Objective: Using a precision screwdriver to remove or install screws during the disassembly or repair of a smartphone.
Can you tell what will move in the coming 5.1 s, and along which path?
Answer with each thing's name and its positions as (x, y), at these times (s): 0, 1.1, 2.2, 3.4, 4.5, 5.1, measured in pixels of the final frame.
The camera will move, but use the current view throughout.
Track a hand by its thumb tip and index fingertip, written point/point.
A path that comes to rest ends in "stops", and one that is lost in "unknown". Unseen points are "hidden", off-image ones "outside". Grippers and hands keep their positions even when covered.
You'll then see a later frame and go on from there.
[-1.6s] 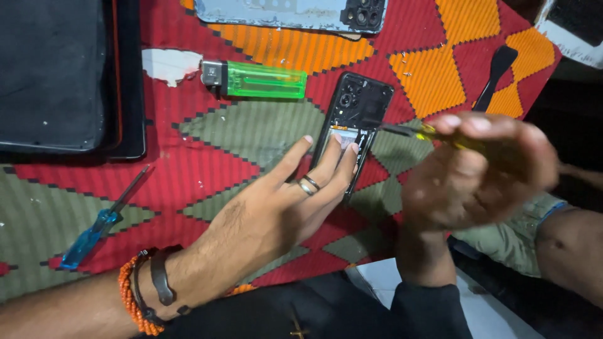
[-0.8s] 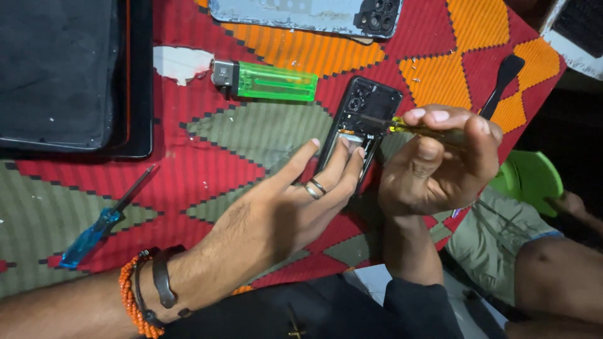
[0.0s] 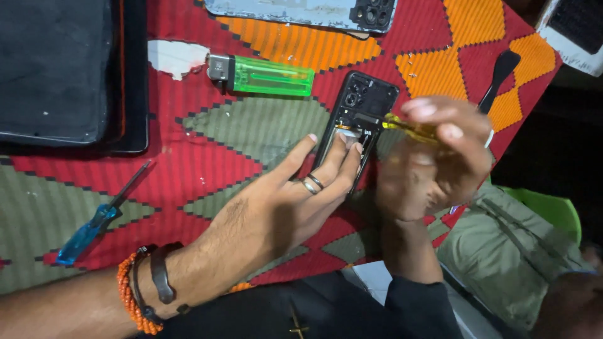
yellow-handled screwdriver: (405, 127) (403, 124) (398, 132) (400, 126) (476, 125) (473, 117)
left hand: (314, 190)/(351, 160) (319, 198)/(348, 158) (317, 194)/(349, 157) (316, 191)/(346, 157) (342, 196)/(360, 160) (340, 208)/(364, 165)
right hand: (427, 150)/(444, 135) (432, 151)/(457, 131) (412, 147)/(444, 149) (416, 138)/(444, 137) (507, 133)/(540, 118) (490, 125)/(527, 131)

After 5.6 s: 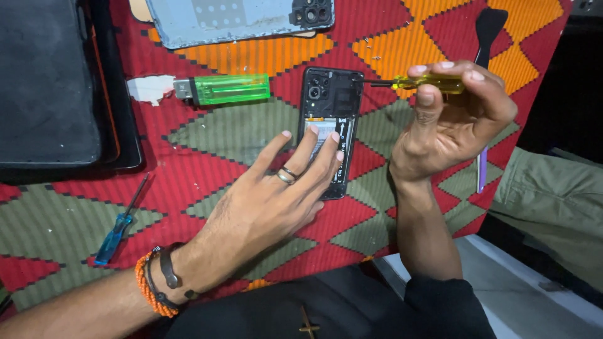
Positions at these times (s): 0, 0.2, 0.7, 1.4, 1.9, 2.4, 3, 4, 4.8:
yellow-handled screwdriver: (411, 83) (410, 83) (409, 72) (322, 143) (501, 214) (424, 205) (437, 169) (401, 192) (395, 196)
left hand: (326, 194)/(336, 149) (325, 193)/(334, 149) (325, 192)/(334, 147) (321, 197)/(326, 167) (319, 210)/(332, 157) (322, 187)/(327, 144) (329, 198)/(333, 161) (320, 193)/(324, 162) (321, 192)/(321, 161)
right hand: (435, 86)/(467, 83) (434, 85)/(467, 82) (434, 83)/(454, 68) (345, 148)/(318, 137) (499, 222)/(554, 231) (430, 208)/(460, 211) (448, 175)/(481, 170) (401, 192)/(433, 191) (386, 196)/(437, 207)

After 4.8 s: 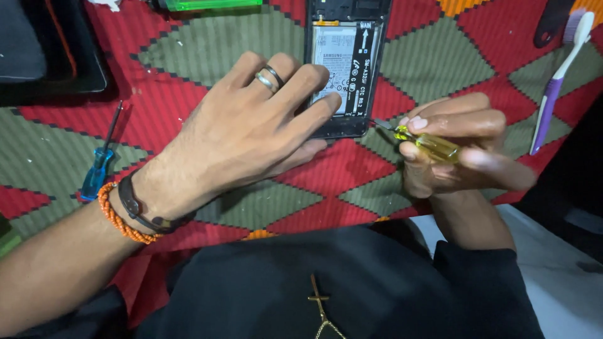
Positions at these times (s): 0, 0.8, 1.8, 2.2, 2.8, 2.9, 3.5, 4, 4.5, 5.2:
right hand: (404, 140)/(473, 155) (424, 166)/(464, 156) (443, 163)/(442, 166) (427, 159)/(441, 164) (409, 142)/(447, 152) (399, 143)/(438, 160) (415, 157)/(438, 162) (407, 162)/(430, 171) (415, 147)/(438, 159) (424, 155)/(442, 161)

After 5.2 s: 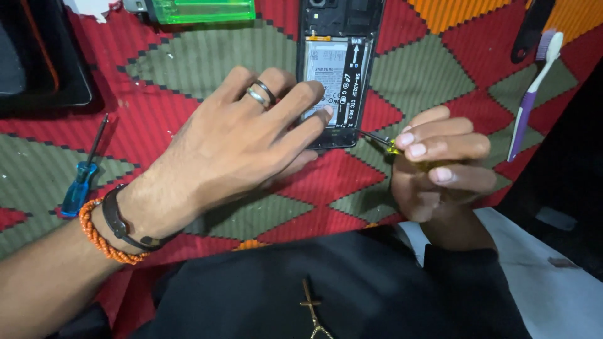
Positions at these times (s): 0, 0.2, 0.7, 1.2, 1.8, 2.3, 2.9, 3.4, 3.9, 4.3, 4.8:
left hand: (314, 145)/(314, 110) (314, 146)/(316, 108) (313, 145)/(313, 110) (314, 143)/(312, 111) (316, 144)/(311, 114) (312, 145)/(312, 114) (346, 307)/(403, 306) outside outside outside (326, 240)/(298, 243)
right hand: (416, 169)/(433, 175) (413, 171)/(435, 173) (432, 169)/(454, 167) (426, 191)/(432, 172) (424, 166)/(458, 175) (428, 175)/(435, 173) (419, 181)/(429, 181) (434, 182)/(444, 175) (432, 176)/(456, 174) (418, 181)/(442, 176) (432, 178)/(460, 181)

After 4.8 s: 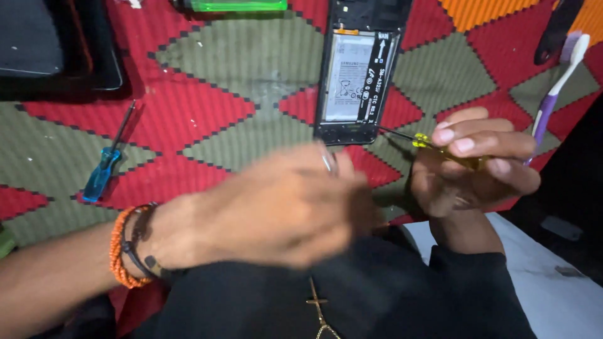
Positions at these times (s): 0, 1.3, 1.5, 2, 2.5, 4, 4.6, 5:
yellow-handled screwdriver: (434, 146) (432, 146) (436, 140) (430, 146) (435, 141) (429, 147) (446, 157) (406, 161)
left hand: (352, 222)/(321, 227) (328, 100)/(327, 83) (328, 99)/(327, 83) (328, 100)/(326, 83) (327, 101)/(326, 83) (327, 98)/(327, 84) stops
right hand: (460, 165)/(491, 167) (438, 170)/(455, 167) (454, 162)/(490, 157) (427, 163)/(459, 163) (442, 159)/(499, 157) (433, 170)/(456, 164) (459, 171)/(498, 177) (416, 168)/(441, 180)

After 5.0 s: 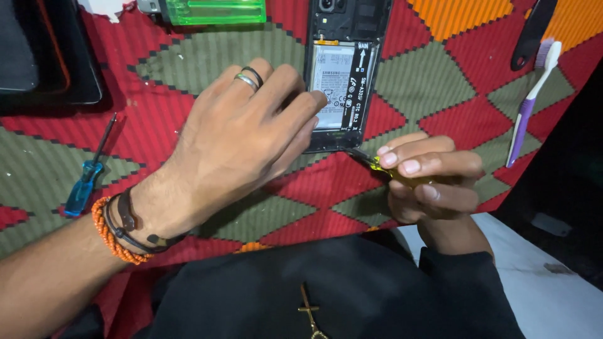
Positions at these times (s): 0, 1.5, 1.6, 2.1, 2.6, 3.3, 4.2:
yellow-handled screwdriver: (389, 170) (387, 174) (385, 177) (380, 181) (381, 176) (378, 177) (375, 181)
right hand: (399, 176)/(422, 188) (379, 176)/(409, 195) (377, 175)/(404, 203) (381, 188)/(389, 208) (381, 175)/(397, 196) (373, 174)/(412, 192) (379, 195)/(410, 199)

